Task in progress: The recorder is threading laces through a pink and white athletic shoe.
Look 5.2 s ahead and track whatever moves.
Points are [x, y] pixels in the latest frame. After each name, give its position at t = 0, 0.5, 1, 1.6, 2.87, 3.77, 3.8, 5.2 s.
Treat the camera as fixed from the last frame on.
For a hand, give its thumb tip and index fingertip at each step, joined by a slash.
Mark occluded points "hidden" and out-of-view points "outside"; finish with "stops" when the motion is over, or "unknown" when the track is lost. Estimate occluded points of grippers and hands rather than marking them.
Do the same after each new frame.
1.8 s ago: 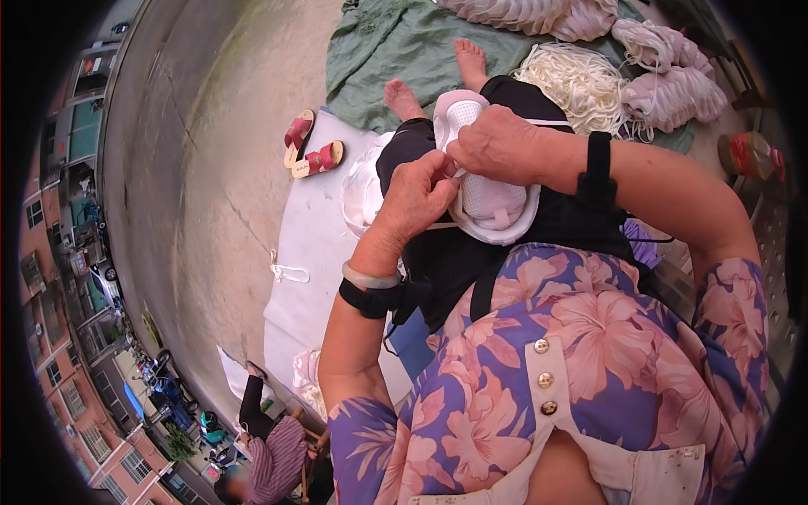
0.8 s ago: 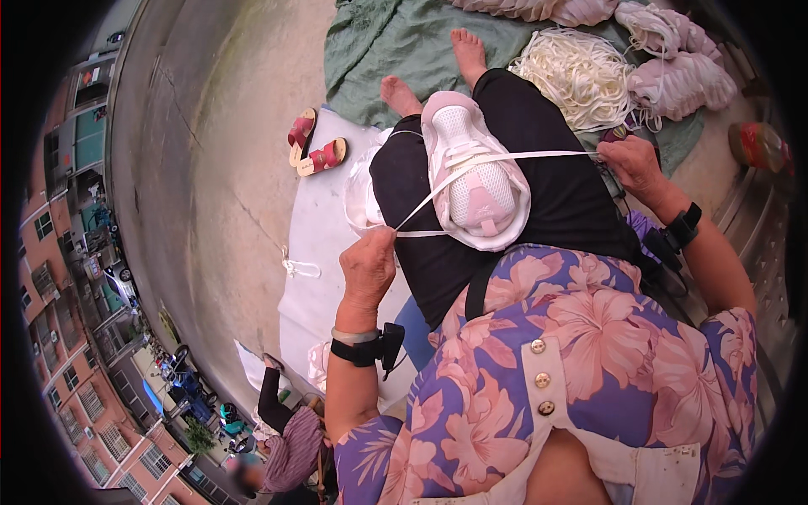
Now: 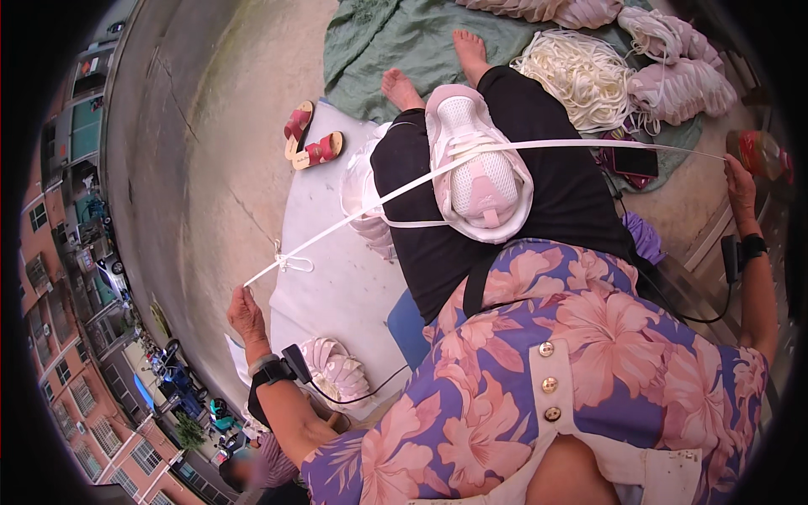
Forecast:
left hand: [240, 281]/[241, 282] [408, 205]/[416, 218] [413, 167]/[421, 178] [402, 173]/[409, 180] [423, 175]/[421, 172] [419, 177]/[419, 171] [419, 177]/[419, 171] [451, 151]/[453, 141]
right hand: [726, 172]/[726, 163] [561, 165]/[557, 172] [509, 136]/[511, 144] [513, 139]/[518, 149] [516, 141]/[520, 149] [514, 144]/[518, 145] [514, 144]/[517, 145] [520, 153]/[523, 142]

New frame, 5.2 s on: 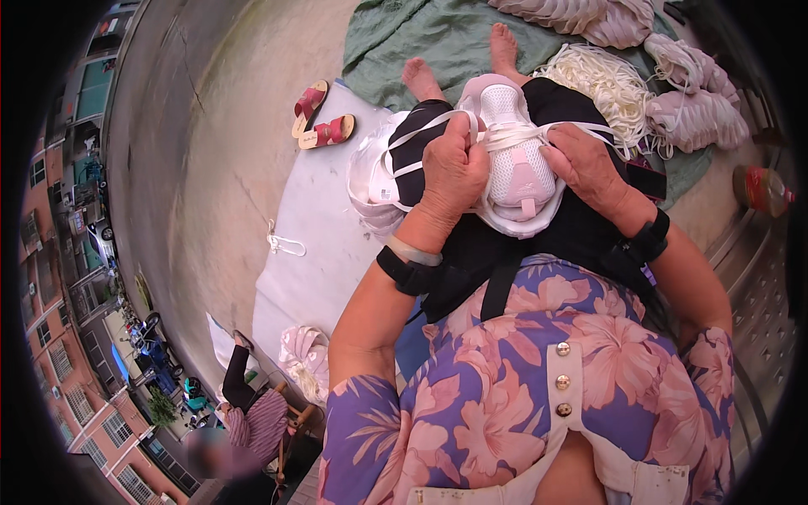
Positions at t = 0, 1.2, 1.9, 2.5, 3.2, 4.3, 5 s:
pink and white athletic shoe upper: [511, 155] [501, 153] [499, 146] [486, 153] [488, 159] [479, 158] [488, 159]
white shoelace: [510, 136] [486, 144] [492, 131] [483, 135] [485, 140] [494, 131] [505, 134]
left hand: [474, 144]/[476, 134] [475, 166]/[474, 147] [465, 161]/[449, 137] [433, 140]/[431, 128] [450, 136]/[459, 140] [487, 149]/[487, 139] [506, 158]/[502, 150]
right hand: [544, 154]/[547, 144] [489, 165]/[494, 154] [627, 184]/[635, 184] [598, 184]/[595, 165] [618, 156]/[621, 155] [513, 178]/[511, 138] [529, 165]/[525, 154]

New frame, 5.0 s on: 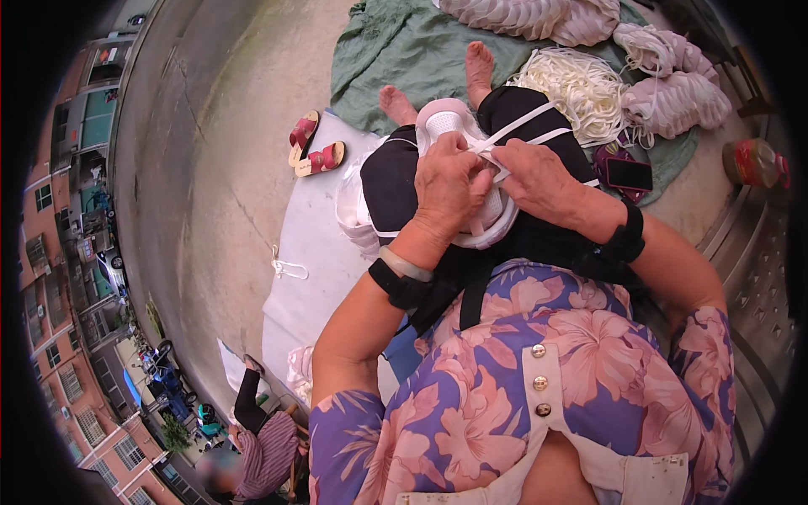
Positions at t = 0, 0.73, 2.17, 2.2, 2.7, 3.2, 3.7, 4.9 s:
white shoelace: [481, 148] [481, 139] [475, 160] stops
left hand: [485, 171]/[480, 164] [488, 160]/[482, 154] [372, 212]/[366, 204] [390, 200]/[385, 190] [459, 190]/[441, 191] [453, 188]/[437, 190] [461, 179]/[456, 172] [464, 199]/[462, 197]
right hand: [508, 176]/[503, 165] [508, 162]/[500, 153] [525, 177]/[519, 162] [525, 171]/[520, 158] [506, 158]/[511, 156] [499, 140]/[500, 150] [504, 139]/[506, 148] [492, 135]/[508, 151]

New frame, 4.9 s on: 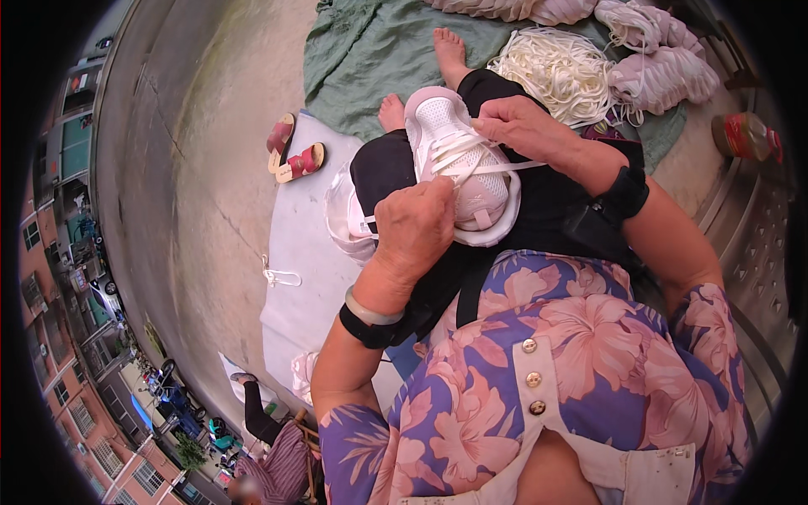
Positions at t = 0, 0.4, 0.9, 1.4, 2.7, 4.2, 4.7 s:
pink and white athletic shoe upper: [460, 167] [461, 165] [460, 167] [456, 157] [449, 161] [444, 177] [424, 169]
white shoelace: [458, 155] [458, 155] [457, 158] [452, 143] [447, 156] [475, 143] [424, 164]
left hand: [449, 194]/[446, 192] [425, 204]/[433, 202] [404, 223]/[395, 216] [435, 197]/[425, 196] [420, 207]/[414, 200] [458, 147]/[461, 132] [162, 267]/[159, 256]
right hand: [473, 125]/[491, 140] [469, 138]/[496, 141] [490, 178]/[502, 163] [491, 166]/[494, 154] [498, 174]/[492, 154] [712, 48]/[690, 25] [704, 95]/[695, 81]

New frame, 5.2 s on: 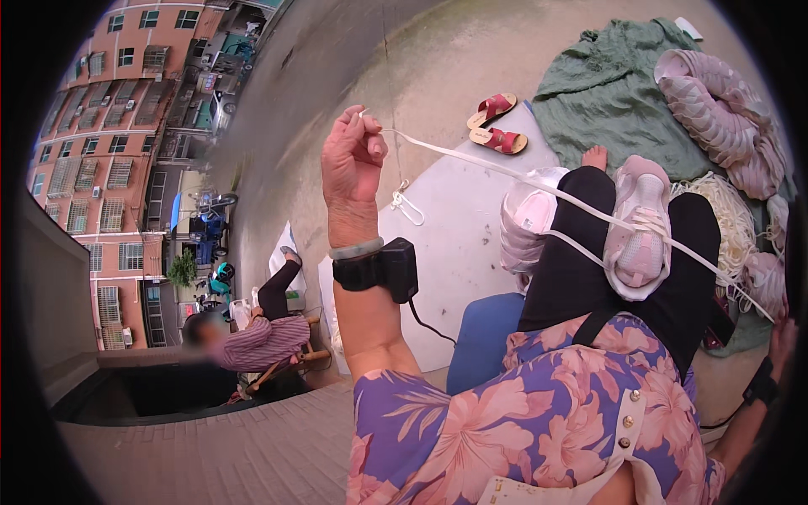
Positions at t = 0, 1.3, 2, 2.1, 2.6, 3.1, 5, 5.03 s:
pink and white athletic shoe upper: [639, 227] [626, 226] [626, 226] [627, 226] [626, 229] [623, 229] [618, 217] [617, 218]
white shoelace: [646, 225] [630, 218] [628, 219] [631, 218] [631, 220] [625, 221] [616, 219] [616, 218]
left hand: [349, 122]/[353, 114] [608, 245]/[608, 237] [615, 241]/[619, 235] [616, 239]/[618, 234] [618, 236]/[618, 232] [607, 240]/[601, 232] [652, 259]/[658, 247] [652, 259]/[658, 248]

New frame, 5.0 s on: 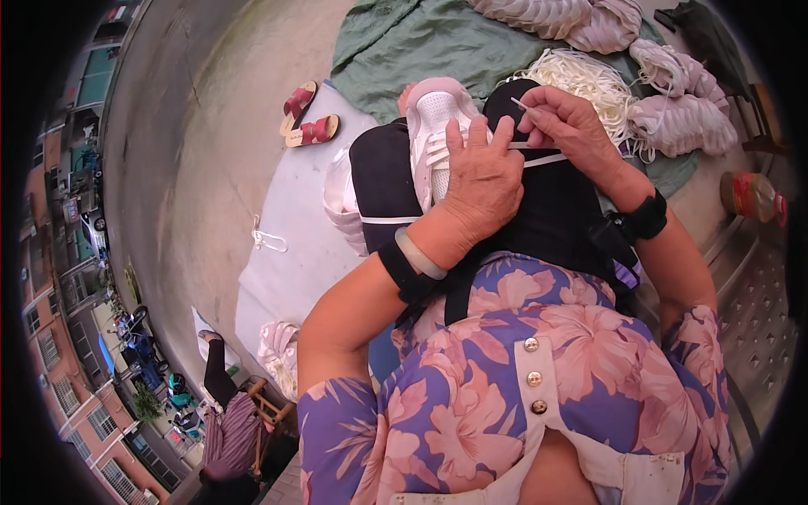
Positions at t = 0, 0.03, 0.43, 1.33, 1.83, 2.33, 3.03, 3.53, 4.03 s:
pink and white athletic shoe upper: [444, 149] [445, 150] [471, 159] [463, 169] [456, 154] [460, 156] [465, 155] [463, 156] [471, 154]
white shoelace: [441, 153] [441, 152] [485, 137] [482, 118] [456, 139] [458, 142] [464, 140] [463, 139] [469, 145]
left hand: [511, 175]/[512, 159] [511, 175]/[513, 161] [481, 126]/[479, 118] [466, 81]/[475, 78] [439, 141]/[438, 114] [449, 179]/[452, 164] [454, 177]/[455, 161] [459, 161]/[456, 158] [271, 237]/[268, 238]
right hand: [533, 111]/[522, 109] [534, 112]/[524, 110] [508, 137]/[503, 130] [479, 160]/[472, 158] [482, 162]/[475, 157] [477, 163]/[484, 163] [494, 163]/[496, 158] [485, 172]/[485, 139] [617, 148]/[608, 120]

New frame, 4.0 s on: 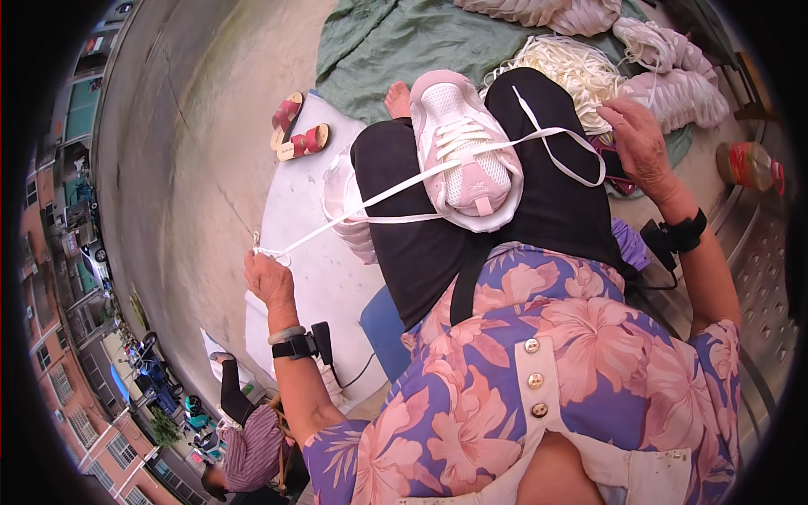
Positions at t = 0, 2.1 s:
left hand: [272, 256]/[269, 257] [258, 227]/[268, 242]
right hand: [612, 132]/[601, 104] [673, 12]/[670, 2]

